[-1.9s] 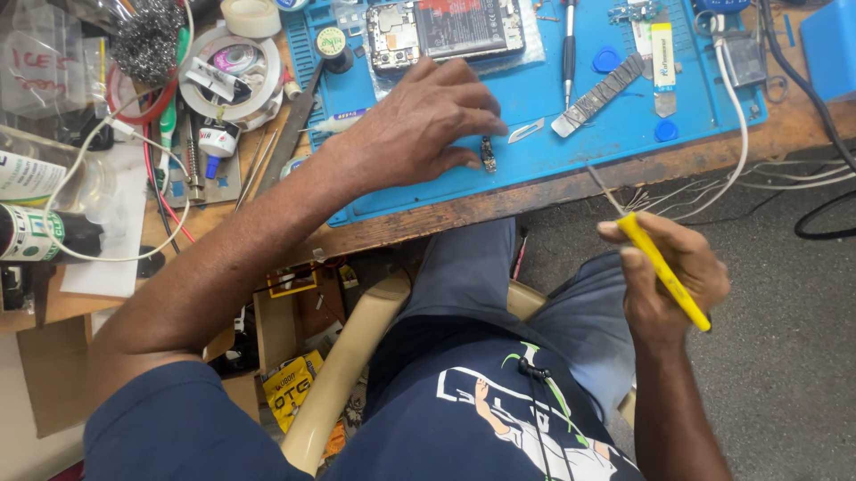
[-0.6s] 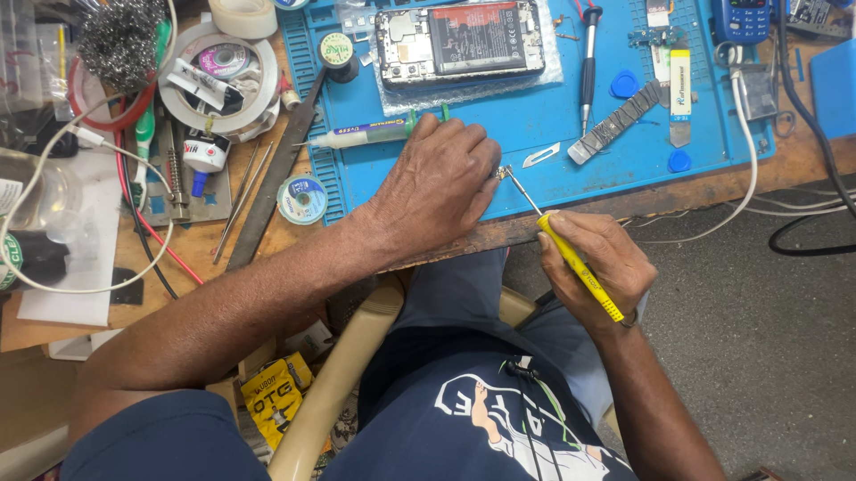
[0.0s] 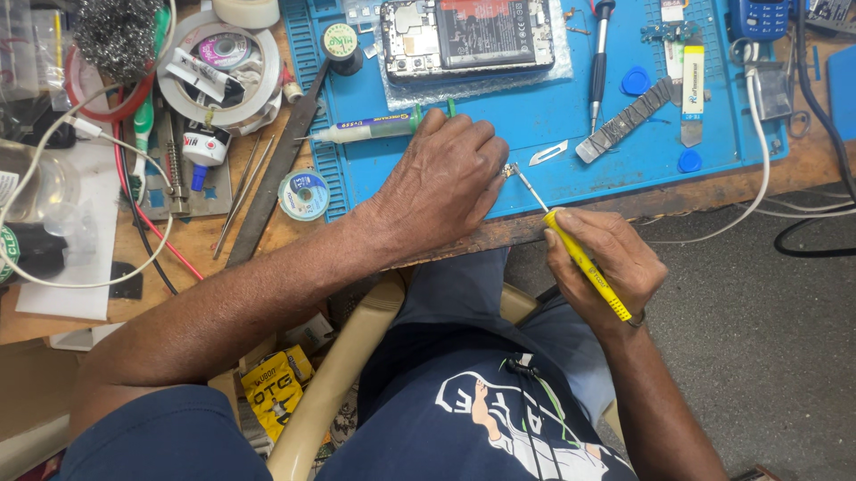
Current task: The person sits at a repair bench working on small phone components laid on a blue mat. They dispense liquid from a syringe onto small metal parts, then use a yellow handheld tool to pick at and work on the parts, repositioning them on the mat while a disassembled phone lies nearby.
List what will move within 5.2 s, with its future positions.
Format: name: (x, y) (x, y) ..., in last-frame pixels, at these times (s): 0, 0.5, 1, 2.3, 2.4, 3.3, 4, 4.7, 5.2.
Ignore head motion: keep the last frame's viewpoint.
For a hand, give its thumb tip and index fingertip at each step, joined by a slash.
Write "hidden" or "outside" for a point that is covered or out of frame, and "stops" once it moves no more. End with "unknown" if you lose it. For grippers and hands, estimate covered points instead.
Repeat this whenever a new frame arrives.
yellow soldering iron: (576, 254) (577, 254) (579, 252) (583, 252) (581, 252) (593, 253) (590, 252) (588, 252) (614, 236)
right hand: (549, 229)/(562, 214) (550, 231)/(563, 216) (550, 232)/(563, 215) (553, 230)/(567, 214) (553, 230)/(567, 214) (561, 228)/(573, 214) (558, 228)/(572, 215) (558, 228)/(571, 214) (579, 217)/(586, 201)

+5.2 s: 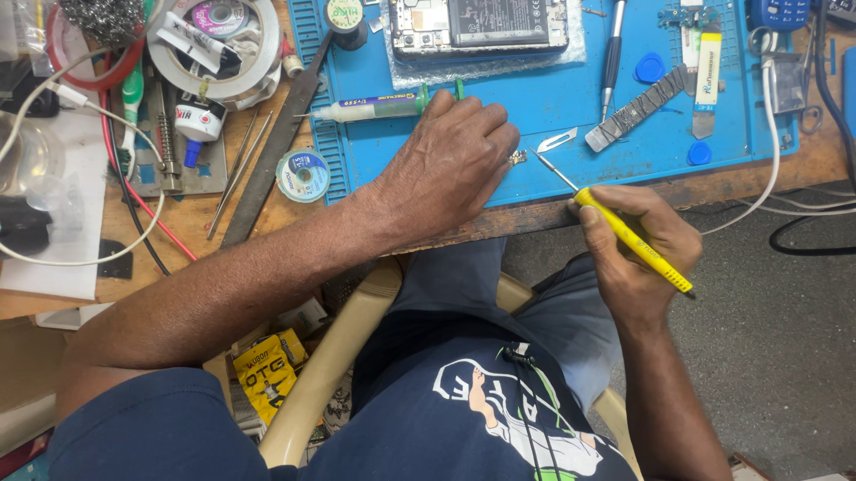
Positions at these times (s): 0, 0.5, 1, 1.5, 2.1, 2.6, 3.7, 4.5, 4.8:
yellow soldering iron: (619, 228) (622, 231) (617, 230) (612, 231) (617, 229) (672, 212) (709, 199) (818, 176) (768, 143)
syringe with green plunger: (384, 107) (384, 107) (384, 107) (384, 107) (384, 107) (384, 107) (384, 107) (384, 107) (405, 112)
left hand: (503, 158)/(494, 156) (500, 151)/(501, 147) (498, 151)/(504, 146) (500, 152)/(500, 148) (500, 151)/(502, 148) (498, 150)/(497, 151) (439, 53)/(439, 26) (408, 142)/(412, 103) (452, 142)/(467, 99)
right hand: (585, 209)/(593, 193) (588, 212)/(594, 195) (582, 212)/(590, 198) (580, 211)/(589, 200) (585, 205)/(592, 194) (637, 185)/(635, 175) (685, 162)/(695, 144) (805, 140)/(804, 123) (728, 138)/(773, 91)

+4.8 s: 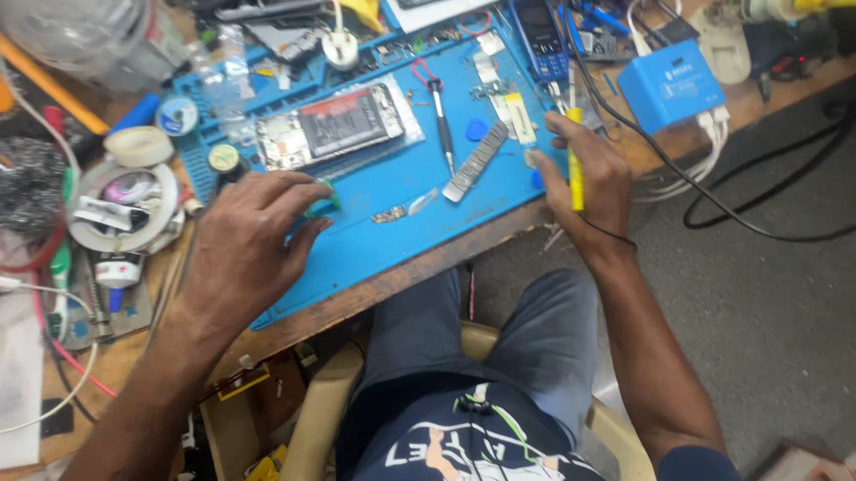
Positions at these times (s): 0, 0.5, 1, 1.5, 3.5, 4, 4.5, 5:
yellow soldering iron: (574, 154) (525, 208) (501, 218) (502, 210) hidden (528, 161) (551, 157) (581, 177)
syringe with green plunger: (310, 208) (304, 231) (220, 183) (209, 231) stops
flat grey wrapped metal strip: (476, 162) (476, 162) (476, 162) (476, 162) (476, 162) (476, 162) (476, 162) (410, 141)
left hand: (320, 226)/(319, 191) (273, 246)/(276, 233) (179, 216)/(168, 199) (184, 216)/(170, 188) (320, 432)/(303, 398) (330, 187)/(310, 107) (427, 195)/(423, 170) (396, 154)/(394, 150)
right hand: (548, 158)/(556, 118) (493, 192)/(493, 165) (476, 214)/(475, 194) (474, 204)/(474, 180) unknown

